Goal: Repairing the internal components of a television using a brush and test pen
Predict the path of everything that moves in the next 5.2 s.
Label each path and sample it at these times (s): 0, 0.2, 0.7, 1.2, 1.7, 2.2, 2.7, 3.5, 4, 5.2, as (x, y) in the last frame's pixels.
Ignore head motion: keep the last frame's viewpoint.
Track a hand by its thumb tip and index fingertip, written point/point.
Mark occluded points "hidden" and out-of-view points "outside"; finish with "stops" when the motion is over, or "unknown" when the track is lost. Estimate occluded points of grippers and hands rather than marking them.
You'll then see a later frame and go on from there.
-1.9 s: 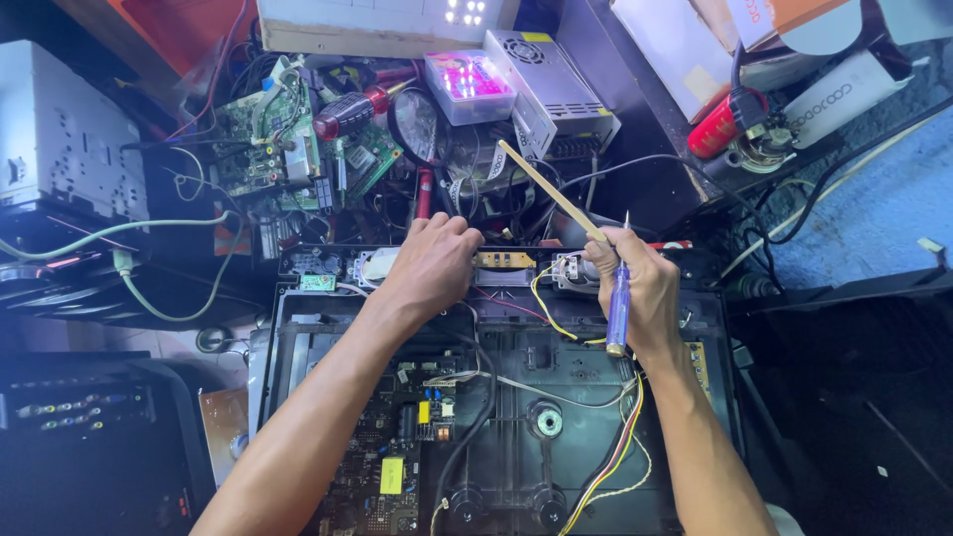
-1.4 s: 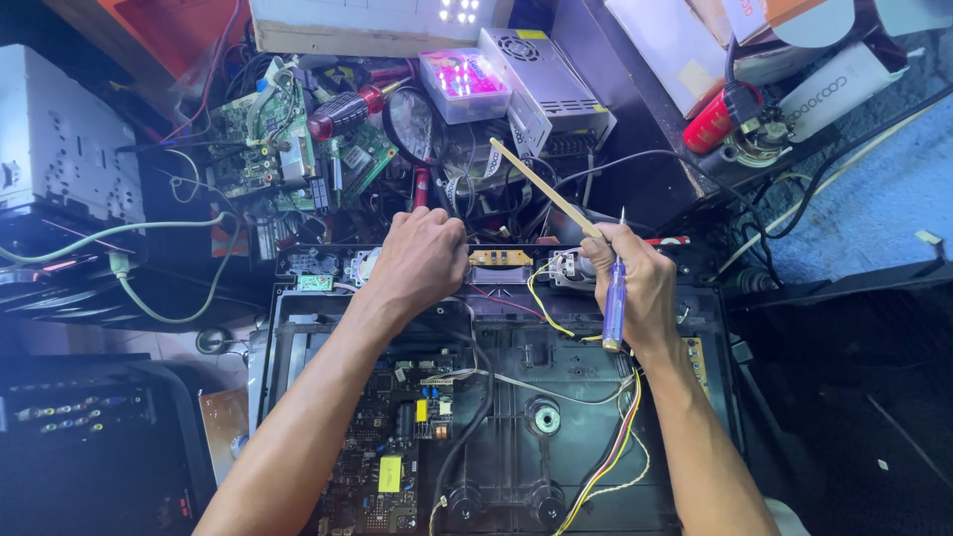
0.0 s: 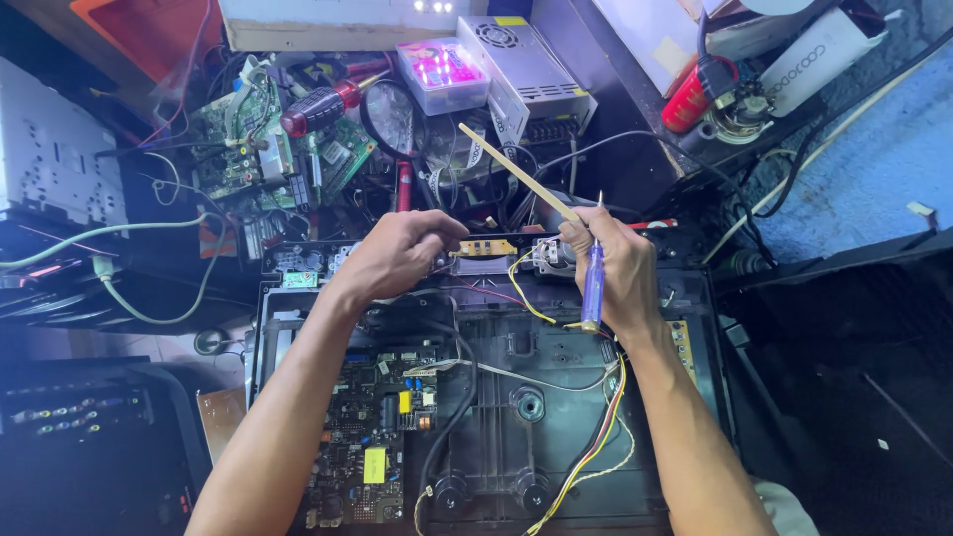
wooden-handled brush: (530, 183) (528, 180) (503, 217) (496, 152) (461, 121) (338, 121) (344, 119) (351, 121) stops
blue test pen screwdriver: (594, 275) (593, 274) (579, 291) (592, 279) (464, 212) (402, 183) stops
left hand: (440, 244)/(462, 242) (444, 246)/(460, 244) (487, 214)/(492, 167) (453, 186)/(463, 133) (497, 230)/(494, 191) (431, 178)/(425, 161) (427, 176)/(421, 162) (431, 179)/(428, 165) (428, 177)/(424, 165) (425, 181)/(421, 170)
right hand: (560, 221)/(562, 222) (559, 221)/(562, 221) (543, 239)/(548, 230) (564, 218)/(570, 195) (475, 227)/(498, 223) (460, 257)/(450, 235) (473, 235)/(466, 217) (468, 233)/(451, 225) (458, 274)/(442, 247) (462, 248)/(449, 244)

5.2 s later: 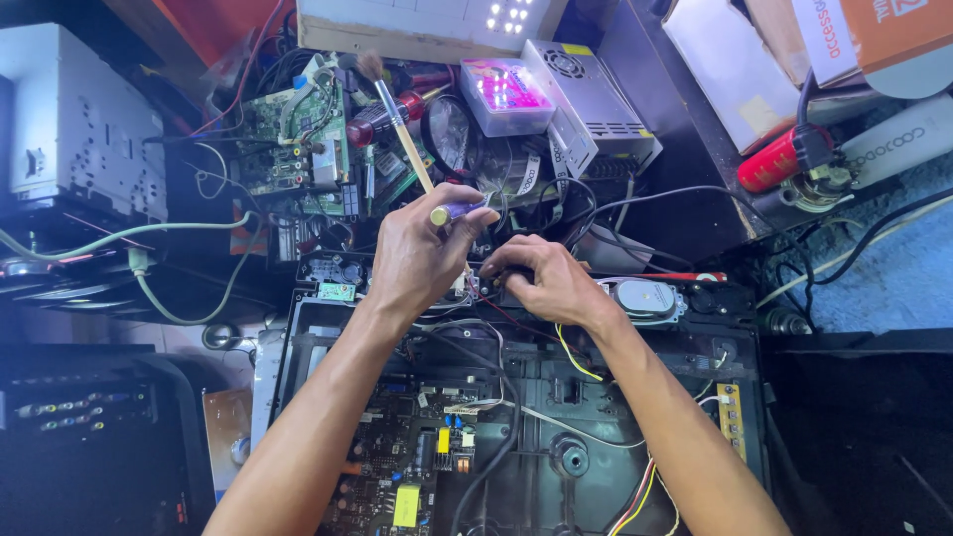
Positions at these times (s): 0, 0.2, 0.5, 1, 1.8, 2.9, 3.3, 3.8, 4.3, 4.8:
wooden-handled brush: (412, 153) (412, 153) (415, 152) (414, 151) (413, 152) (457, 188) (434, 181) (403, 170) stops
blue test pen screwdriver: (460, 210) (460, 209) (462, 209) (461, 209) (460, 210) (482, 239) (464, 221) (441, 209) stops
left hand: (487, 216)/(484, 204) (486, 214)/(483, 203) (489, 214)/(486, 204) (488, 214)/(485, 203) (487, 215)/(484, 204) (503, 255)/(480, 268) (493, 231)/(474, 253) (477, 207)/(469, 226) (469, 201)/(466, 217) (471, 203)/(468, 213)
right hand: (505, 279)/(491, 273) (510, 289)/(493, 284) (507, 268)/(487, 267) (517, 282)/(494, 286) (500, 275)/(489, 268) (511, 257)/(512, 263) (510, 274)/(492, 267) (511, 276)/(492, 274) (500, 285)/(487, 290) (497, 298)/(481, 279)

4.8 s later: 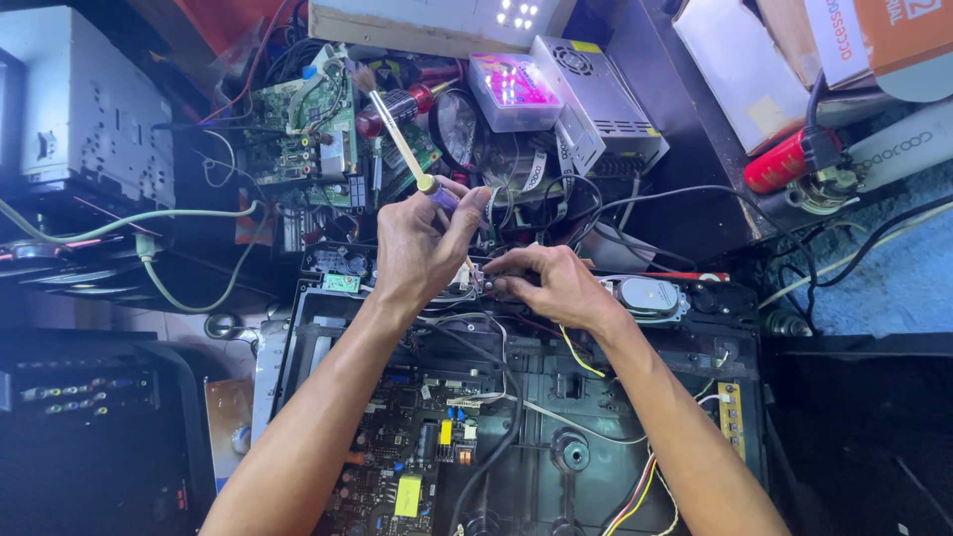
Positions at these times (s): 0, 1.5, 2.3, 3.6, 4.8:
wooden-handled brush: (408, 158) (383, 199) (392, 235) (339, 201) (419, 193)
blue test pen screwdriver: (445, 199) (416, 268) (421, 300) (391, 271) (458, 254)
left hand: (481, 195)/(477, 205) (457, 277)/(454, 271) (453, 303)/(444, 298) (428, 263)/(431, 255) (500, 268)/(475, 252)
right hand: (503, 291)/(487, 272) (496, 296)/(504, 295) stops

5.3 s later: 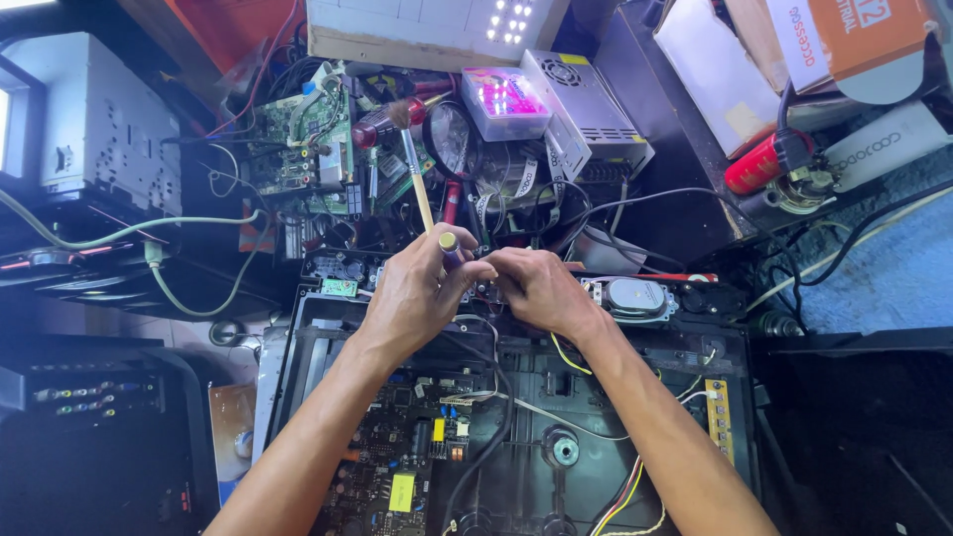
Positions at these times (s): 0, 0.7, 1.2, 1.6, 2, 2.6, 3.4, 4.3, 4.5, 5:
wooden-handled brush: (421, 197) (400, 193) (417, 198) (417, 200) (407, 194) (412, 197) (400, 199) (421, 204) (421, 205) (422, 214)
left hand: (493, 269)/(472, 251) (483, 259)/(469, 245) (491, 262)/(477, 246) (495, 265)/(476, 245) (488, 264)/(476, 234) (481, 265)/(480, 240) (469, 258)/(465, 234) (470, 264)/(479, 223) (466, 262)/(475, 213) (466, 265)/(482, 220)
right hand: (493, 280)/(491, 284) (558, 217)/(537, 210) (529, 239)/(511, 229) (493, 269)/(485, 253) (489, 277)/(483, 272) (489, 275)/(490, 279) (486, 296)/(481, 270) (491, 288)/(483, 283) (491, 284)/(487, 285) (489, 274)/(485, 272)

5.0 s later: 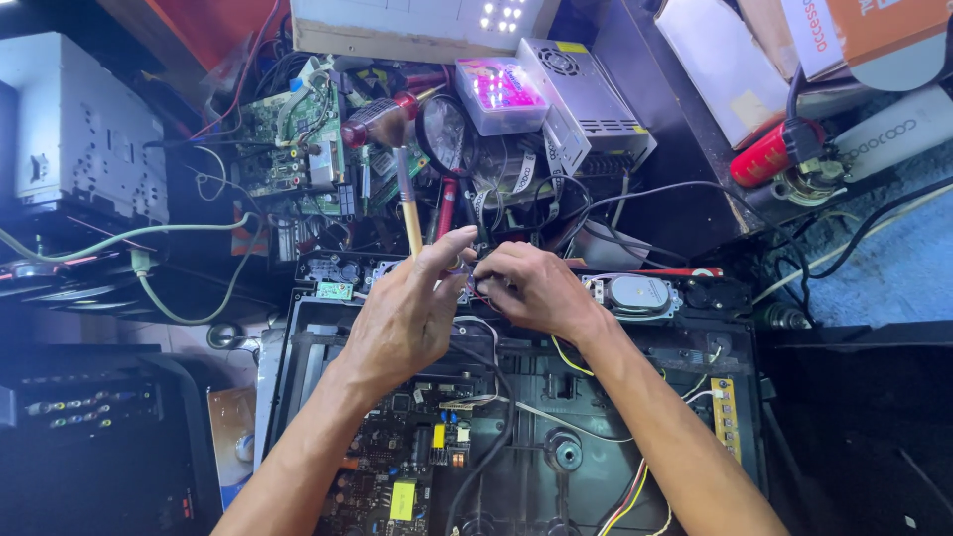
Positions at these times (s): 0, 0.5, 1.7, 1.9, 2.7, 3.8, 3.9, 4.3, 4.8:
wooden-handled brush: (411, 223) (409, 224) (416, 219) (415, 211) (418, 216) (393, 216) (389, 213) (399, 227) (399, 219)
left hand: (459, 276)/(474, 228) (452, 274)/(469, 227) (465, 273)/(481, 231) (467, 269)/(481, 243) (473, 269)/(473, 245) (463, 264)/(469, 223) (467, 266)/(466, 233) (480, 269)/(467, 222) (466, 266)/(464, 212)
right hand: (485, 280)/(481, 278) (480, 291)/(482, 280) (477, 293)/(478, 287) (479, 291)/(479, 289) (487, 291)/(487, 281) (490, 291)/(482, 295) (488, 291)/(480, 295) (483, 301)/(483, 298) (481, 301)/(486, 299)

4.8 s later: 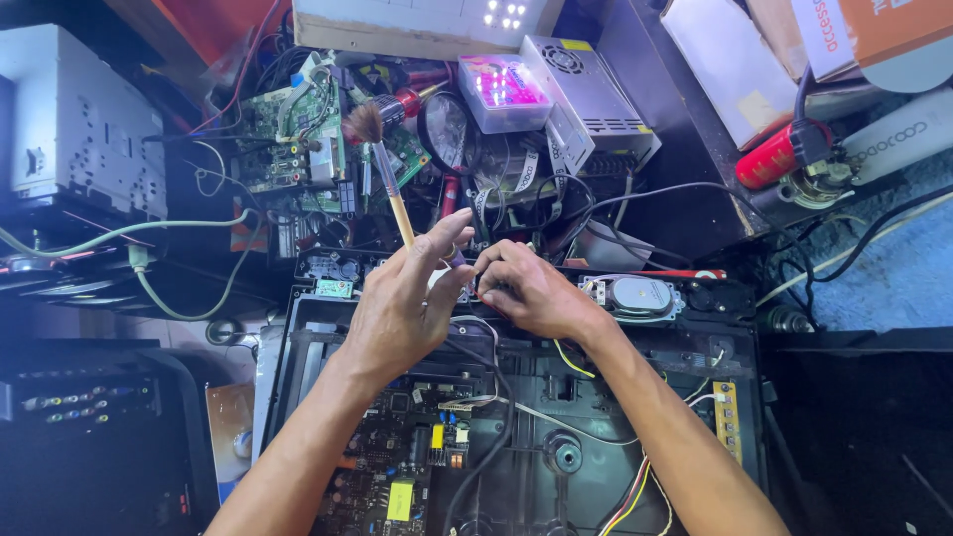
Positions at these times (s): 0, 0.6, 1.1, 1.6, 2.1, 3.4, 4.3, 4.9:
wooden-handled brush: (401, 217) (370, 243) (359, 243) (398, 240) (371, 245) (323, 245) (248, 254) (219, 243)
blue test pen screwdriver: (454, 259) (438, 273) (437, 270) (448, 281) (437, 279) (400, 271) (356, 276) (341, 274)
left hand: (467, 265)/(466, 211) (455, 272)/(452, 230) (448, 270)/(447, 233) (460, 279)/(467, 257) (451, 273)/(455, 251) (421, 257)/(417, 240) (352, 255)/(343, 256) (322, 246)/(321, 244)

